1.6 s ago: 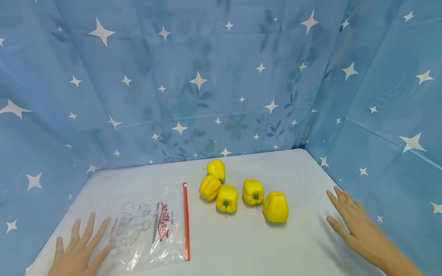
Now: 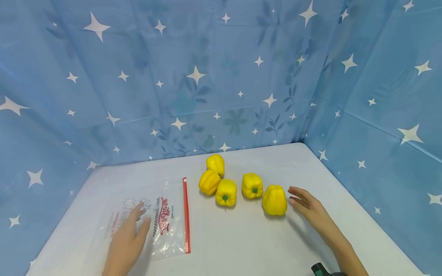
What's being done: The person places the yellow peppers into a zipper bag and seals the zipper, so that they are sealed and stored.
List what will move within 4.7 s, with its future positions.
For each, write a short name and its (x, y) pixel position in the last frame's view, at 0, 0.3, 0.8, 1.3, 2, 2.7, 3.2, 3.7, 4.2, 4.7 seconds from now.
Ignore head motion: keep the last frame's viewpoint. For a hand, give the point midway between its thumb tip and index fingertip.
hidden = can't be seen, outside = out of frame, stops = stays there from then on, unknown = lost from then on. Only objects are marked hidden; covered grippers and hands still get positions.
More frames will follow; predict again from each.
large yellow bell pepper: (274, 200) (274, 200) (272, 197) (268, 196) (270, 195) (266, 195) (256, 197) (249, 199) (233, 203) (215, 203)
left hand: (148, 210) (161, 209) (181, 211) (191, 217) (188, 221) stops
right hand: (293, 194) (286, 193) (278, 190) (276, 187) (281, 187) (276, 187) (267, 190) (260, 194) (246, 199) (225, 197)

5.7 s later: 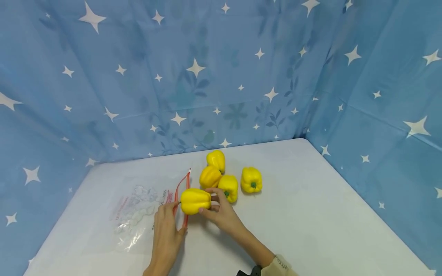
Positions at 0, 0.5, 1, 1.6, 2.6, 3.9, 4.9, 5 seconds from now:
large yellow bell pepper: (195, 202) (191, 210) (191, 212) (189, 215) (181, 210) (177, 204) (179, 200) (179, 200)
left hand: (183, 217) (183, 216) (180, 213) (172, 207) (176, 207) (176, 207) stops
right hand: (204, 201) (201, 210) (201, 212) (198, 217) (188, 210) (186, 203) (192, 198) (192, 197)

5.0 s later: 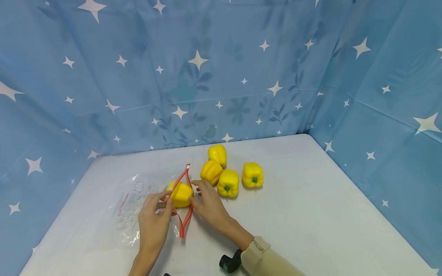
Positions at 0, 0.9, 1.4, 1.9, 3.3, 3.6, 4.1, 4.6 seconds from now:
yellow bell pepper with green stem: (228, 183) (228, 183) (226, 185) (226, 185) (213, 197) (214, 198) (214, 195) (213, 192)
right hand: (193, 191) (218, 173) (223, 179) (224, 181) (215, 189) (216, 191) (215, 193) (214, 196)

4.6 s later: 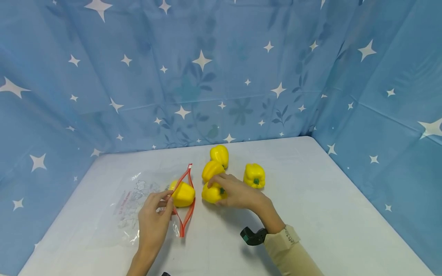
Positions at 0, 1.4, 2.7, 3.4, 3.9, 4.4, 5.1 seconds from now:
yellow bell pepper with green stem: (215, 192) (192, 204) (177, 205) (170, 207) stops
right hand: (216, 197) (200, 205) (186, 204) (180, 207) (184, 205) (198, 183) (219, 166)

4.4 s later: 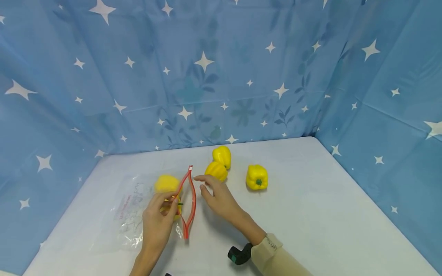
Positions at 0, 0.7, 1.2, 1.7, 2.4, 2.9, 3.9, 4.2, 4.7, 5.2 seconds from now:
orange-yellow bell pepper: (216, 173) (216, 173) (216, 174) (215, 174) (213, 177) (211, 180) (209, 183) (206, 186) (201, 191) (193, 197)
right hand: (200, 183) (221, 167) (222, 170) (221, 176) (221, 177) (220, 180) (216, 183) (214, 185) (209, 190) (201, 197)

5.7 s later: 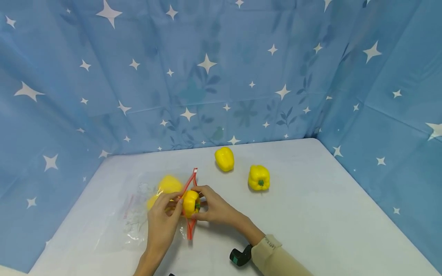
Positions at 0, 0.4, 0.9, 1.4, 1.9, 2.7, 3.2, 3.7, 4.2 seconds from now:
orange-yellow bell pepper: (188, 203) (186, 203) (182, 202) (177, 201) stops
right hand: (194, 204) (190, 203) (191, 202) (187, 208) (193, 202) (211, 179) (228, 161) (232, 152) (232, 157)

